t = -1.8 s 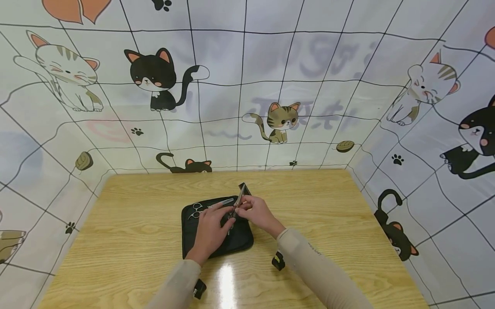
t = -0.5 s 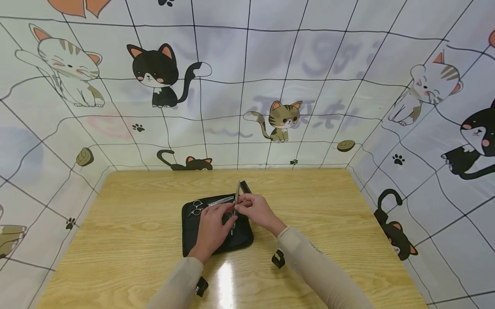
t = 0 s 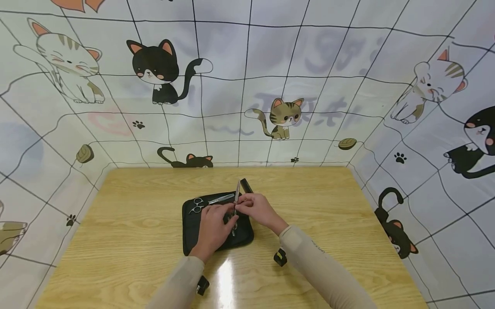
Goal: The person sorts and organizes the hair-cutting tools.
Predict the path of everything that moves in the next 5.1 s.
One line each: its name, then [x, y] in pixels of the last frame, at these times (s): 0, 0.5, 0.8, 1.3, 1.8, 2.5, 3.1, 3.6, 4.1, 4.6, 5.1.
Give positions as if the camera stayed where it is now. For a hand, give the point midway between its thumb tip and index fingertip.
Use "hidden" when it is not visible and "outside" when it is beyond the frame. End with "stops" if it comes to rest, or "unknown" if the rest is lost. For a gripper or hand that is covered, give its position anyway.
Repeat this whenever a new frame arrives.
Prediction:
silver hair-cutting scissors: [236, 205] [235, 205] [235, 206] [229, 201] [207, 197] [218, 201] [229, 203] [229, 203] [227, 204] [222, 205] [221, 205]
left hand: [239, 211] [239, 212] [238, 212] [230, 207] [211, 203] [222, 207] [233, 208] [234, 209] [233, 210] [227, 204] [226, 206]

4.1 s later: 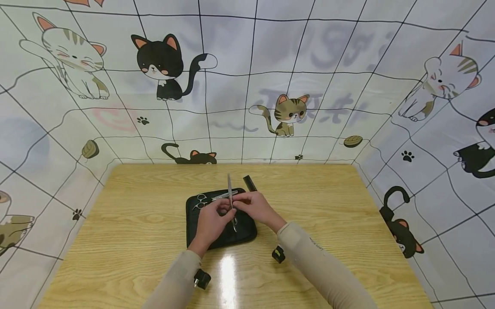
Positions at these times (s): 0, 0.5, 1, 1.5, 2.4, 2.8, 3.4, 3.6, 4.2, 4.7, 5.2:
silver hair-cutting scissors: [231, 202] [226, 202] [225, 202] [225, 203] [234, 203] [239, 198] [242, 196] [244, 200] [245, 204] [240, 203] [234, 205]
left hand: [237, 207] [231, 202] [230, 203] [232, 205] [239, 208] [216, 207] [196, 212] [193, 214] [194, 219] stops
right hand: [234, 201] [236, 203] [235, 206] [233, 203] [235, 204] [242, 201] [245, 197] [247, 199] [250, 203] [244, 202] [238, 204]

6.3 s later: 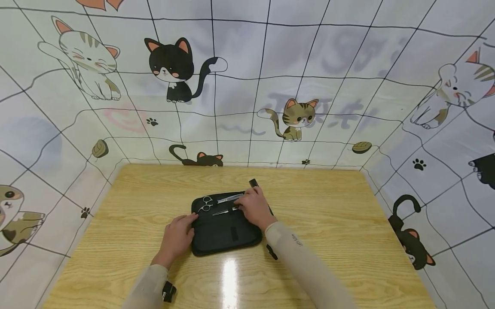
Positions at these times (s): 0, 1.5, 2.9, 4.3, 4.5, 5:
black tail comb: [254, 185] [254, 185] [254, 185] [254, 185] [254, 185] [269, 205]
right hand: [240, 205] [247, 205] [238, 209] [265, 198] [268, 201] [268, 203]

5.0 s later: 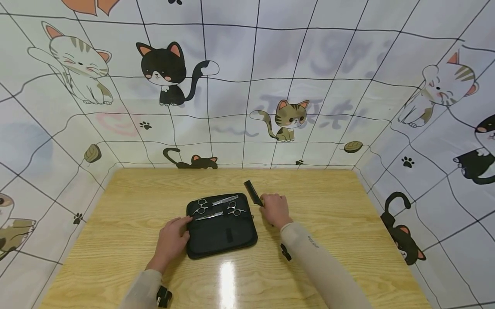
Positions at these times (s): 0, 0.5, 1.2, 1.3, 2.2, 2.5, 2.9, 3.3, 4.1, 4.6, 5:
black tail comb: [260, 203] [259, 205] [264, 201] [265, 200] [229, 212] [225, 218] [224, 220] [222, 221] [204, 232] [199, 234] [196, 238]
left hand: [192, 224] [192, 225] [191, 222] [193, 221] [217, 216] [221, 219] [221, 223] [217, 228] [191, 233] [188, 237] [189, 242]
right hand: [263, 204] [265, 206] [272, 209] [272, 207] [243, 218] [238, 222] [236, 224] [238, 217] [250, 221] unknown

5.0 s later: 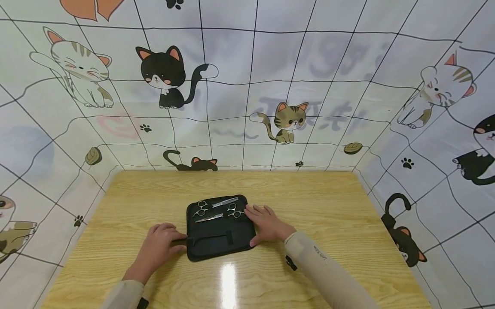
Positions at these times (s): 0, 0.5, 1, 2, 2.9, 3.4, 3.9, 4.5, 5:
black tail comb: [193, 239] [193, 242] [199, 240] [210, 239] [220, 238] stops
left hand: [188, 243] [189, 246] [193, 245] [203, 244] [213, 244] [211, 245] [209, 246] [199, 246] [201, 248]

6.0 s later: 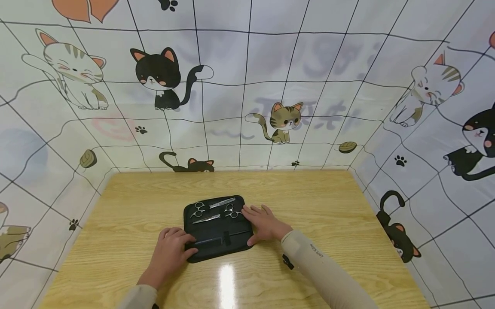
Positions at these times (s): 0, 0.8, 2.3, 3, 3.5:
left hand: [198, 247] [184, 219] [186, 213] stops

